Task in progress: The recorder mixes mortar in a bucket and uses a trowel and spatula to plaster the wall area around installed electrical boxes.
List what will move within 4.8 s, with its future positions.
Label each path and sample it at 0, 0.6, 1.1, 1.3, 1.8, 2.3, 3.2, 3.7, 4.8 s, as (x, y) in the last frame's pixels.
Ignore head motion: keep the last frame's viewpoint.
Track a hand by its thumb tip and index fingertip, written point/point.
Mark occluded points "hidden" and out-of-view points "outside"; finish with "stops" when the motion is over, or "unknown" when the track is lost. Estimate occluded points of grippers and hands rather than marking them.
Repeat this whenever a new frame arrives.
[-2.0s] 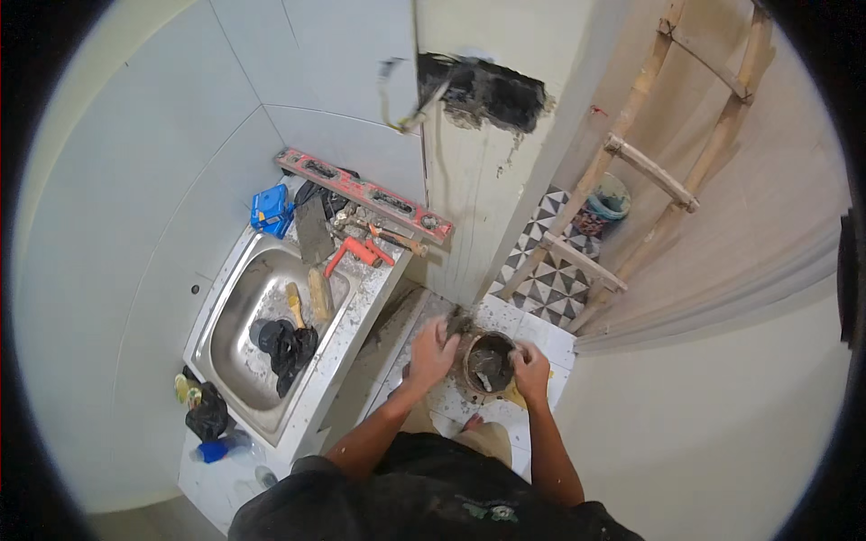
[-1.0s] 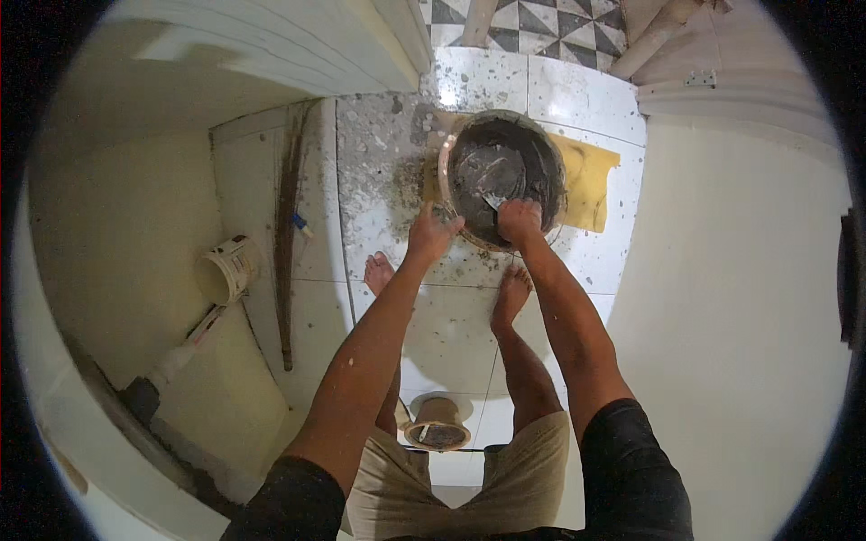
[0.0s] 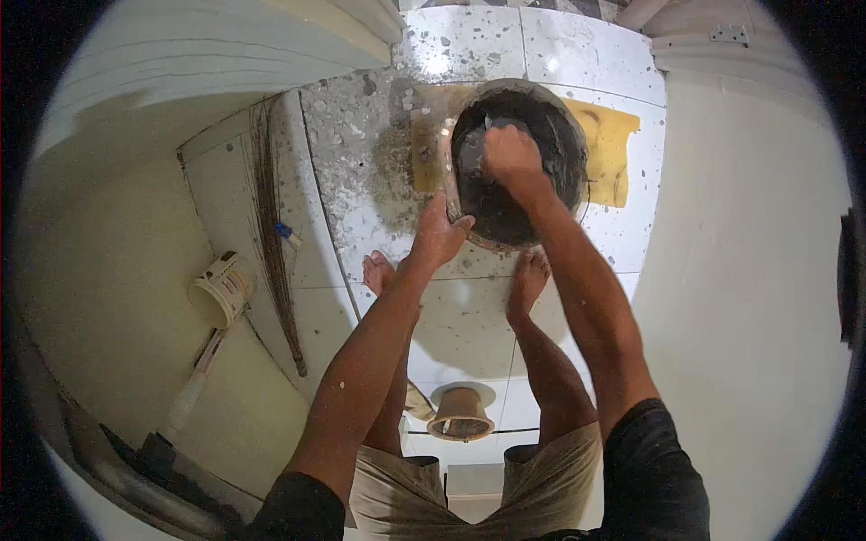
tan mortar bucket: (514, 165) (523, 173) (536, 182) (549, 186) (552, 190) (570, 205) stops
small white-handled spatula: (489, 127) (487, 150) (512, 190) (524, 178) (535, 199) (588, 243) hidden hidden hidden
left hand: (467, 218)/(455, 195) (477, 225)/(462, 211) (490, 236)/(475, 216) (503, 239)/(489, 219) (502, 232)/(489, 207) (435, 354)/(419, 332) unknown
right hand: (493, 144)/(498, 148) (509, 162)/(511, 155) (532, 197)/(539, 190) (536, 188)/(542, 182) (556, 210)/(562, 199) (543, 277)/(534, 251) unknown

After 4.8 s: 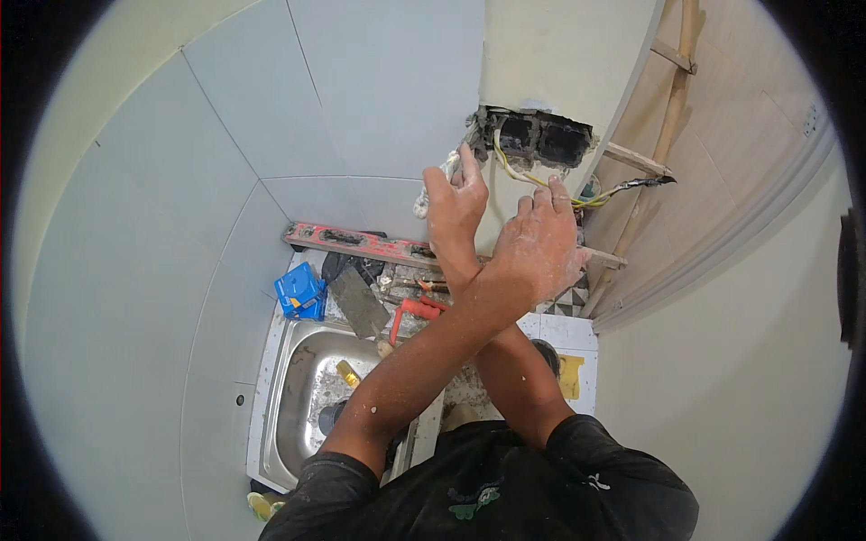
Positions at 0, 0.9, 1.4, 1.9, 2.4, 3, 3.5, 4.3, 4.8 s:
tan mortar bucket: (545, 357) (545, 357) (545, 357) (545, 357) (545, 357) (541, 370) (545, 369) (529, 374) (529, 374)
small white-handled spatula: (453, 162) (457, 169) (474, 156) (492, 323) (560, 401) (557, 373) (544, 395) (532, 387) (464, 440)
yellow and black electrical wires: (579, 200) (581, 202) (581, 201) (570, 172) stops
left hand: (581, 255)/(550, 184) (583, 251)/(549, 185) (589, 248)/(555, 184) (545, 240)/(504, 179) (513, 398)/(503, 393) (527, 386)/(519, 382) (527, 388)/(517, 387) (561, 392)/(562, 392) (488, 442)/(491, 438)
right hand: (432, 171)/(464, 151) (437, 187)/(464, 160) (456, 189)/(484, 153) (482, 327)/(490, 289) (557, 404)/(563, 398) (563, 379)/(563, 374) (552, 410)/(548, 398) (560, 387)/(556, 387) (386, 362)/(390, 331)

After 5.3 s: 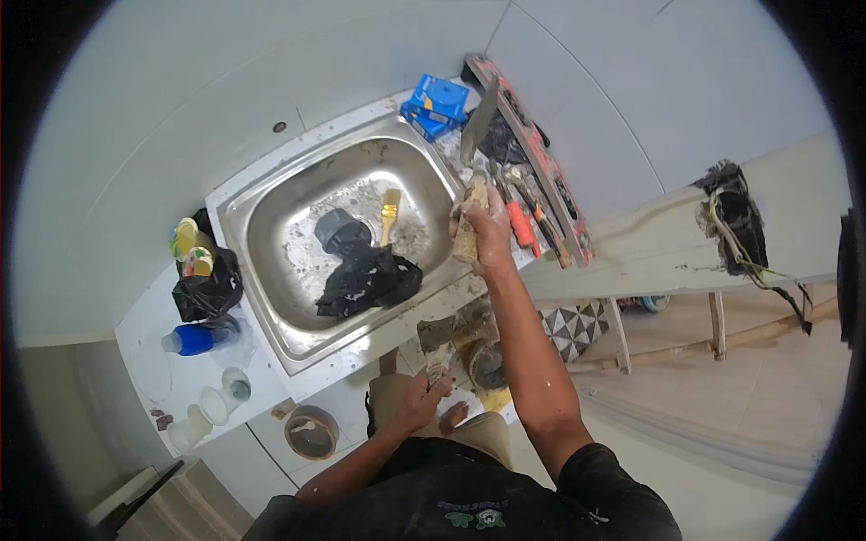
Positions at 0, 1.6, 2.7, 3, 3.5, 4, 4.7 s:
small white-handled spatula: (436, 357) (496, 365) (499, 326) (509, 340) (498, 359) (478, 350) (464, 339)
wooden-handled trowel: (476, 156) (515, 363) (510, 364) (509, 358) (506, 372) (462, 386) (478, 375)
left hand: (448, 382)/(447, 379) (492, 370)/(494, 373) (489, 346)/(487, 336) (494, 354)/(497, 344) (484, 369)/(486, 360) (471, 368)/(473, 361) (464, 358)/(457, 354)
right hand: (469, 206)/(478, 182) (516, 393)/(514, 385) (520, 382)/(523, 381) (514, 369)/(517, 369) (504, 383)/(507, 382) (457, 395)/(457, 397) (477, 383)/(475, 384)

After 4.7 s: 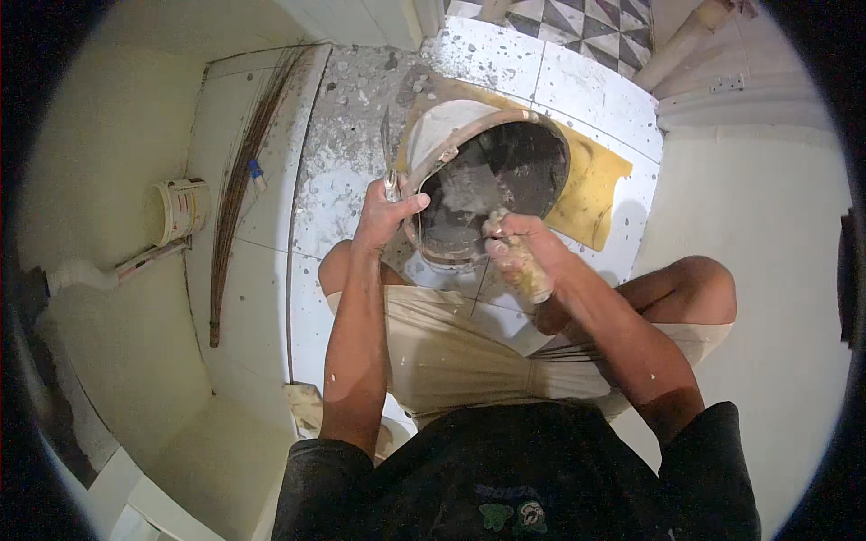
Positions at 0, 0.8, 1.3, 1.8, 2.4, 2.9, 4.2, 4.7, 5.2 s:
tan mortar bucket: (487, 179) (477, 167) (435, 146) (443, 149) (433, 143) (444, 135) (509, 144) (508, 130) (412, 134)
small white-handled spatula: (388, 160) (379, 162) (341, 161) (366, 148) (348, 119) (363, 96) (492, 54) (491, 43) (306, 143)
wooden-handled trowel: (484, 206) (453, 220) (481, 184) (492, 153) (489, 133) (564, 158) (575, 108) (530, 183) (497, 129)
left hand: (426, 196)/(410, 199) (411, 188)/(413, 190) (360, 167)/(362, 177) (389, 166)/(381, 167) (358, 134)/(344, 137) (373, 117)/(356, 119) (475, 83)/(462, 66) (486, 72)/(462, 59) (313, 133)/(302, 145)
right hand: (497, 226)/(493, 232) (463, 250)/(463, 259) (505, 270)/(499, 254) (545, 241)/(527, 224) (552, 166)/(546, 143) (606, 185)/(604, 167) (637, 130)/(643, 122) (589, 199)/(589, 201) (584, 159)/(566, 153)

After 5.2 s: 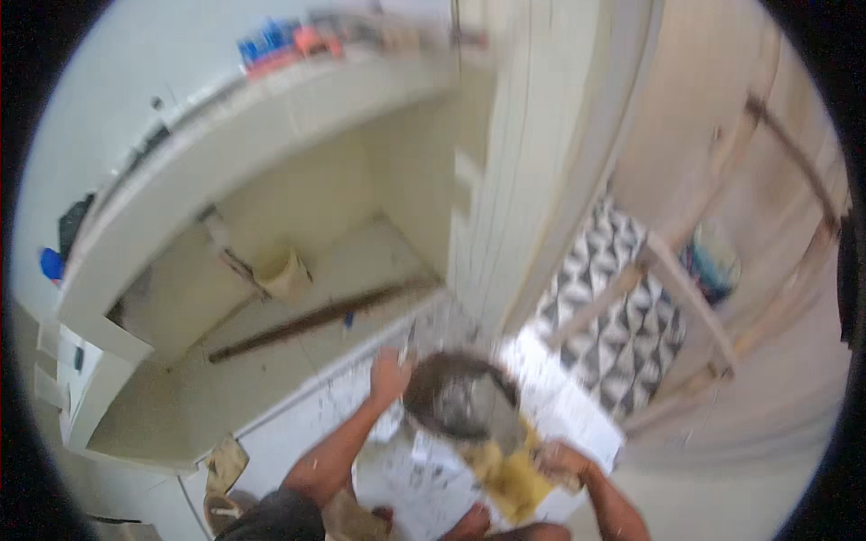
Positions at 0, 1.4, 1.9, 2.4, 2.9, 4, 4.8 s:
tan mortar bucket: (457, 394) (478, 402) stops
small white-handled spatula: (405, 354) (171, 29) (185, 24) (188, 23) outside outside hidden
wooden-handled trowel: (502, 423) outside outside outside outside outside outside
left hand: (414, 355)/(401, 351) (131, 31)/(136, 59) (135, 29)/(131, 71) unknown
right hand: (537, 465)/(531, 456) (102, 52)/(147, 43) (113, 56)/(138, 47) (141, 59)/(182, 45) (173, 89)/(218, 100) outside unknown

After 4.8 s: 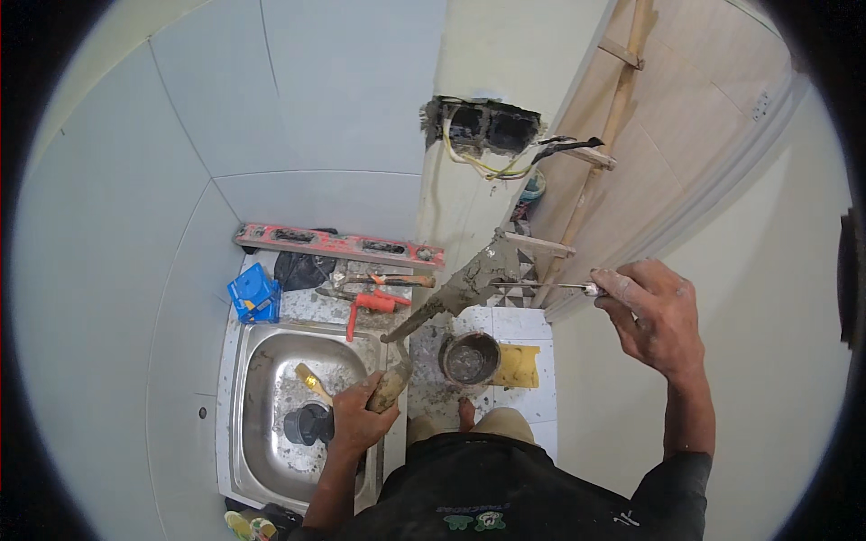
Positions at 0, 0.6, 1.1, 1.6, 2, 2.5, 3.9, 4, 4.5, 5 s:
small white-handled spatula: (562, 285) (609, 250) (574, 239) (603, 203) (592, 183) (562, 121) (539, 97) (540, 98) (555, 145) (559, 140)
wooden-handled trowel: (440, 304) (476, 327) (498, 261) (512, 248) (495, 251) (498, 273) (517, 308) (512, 308) (476, 302) (474, 300)
left hand: (394, 401)/(382, 373) (433, 409)/(427, 379) (490, 353)/(482, 334) (520, 340)/(503, 316) (503, 341)/(483, 321) (484, 363)/(470, 342) (473, 389)/(470, 366) (470, 389)/(466, 367) (444, 388)/(439, 362) (438, 391)/(433, 367)
right hand: (612, 304)/(603, 281) (637, 280)/(640, 258) (615, 257)/(612, 238) (633, 207)/(625, 188) (628, 189)/(614, 176) (604, 109)/(606, 107) (578, 78)/(583, 80) (579, 80)/(585, 83) (588, 168)/(591, 161) (585, 164)/(587, 161)

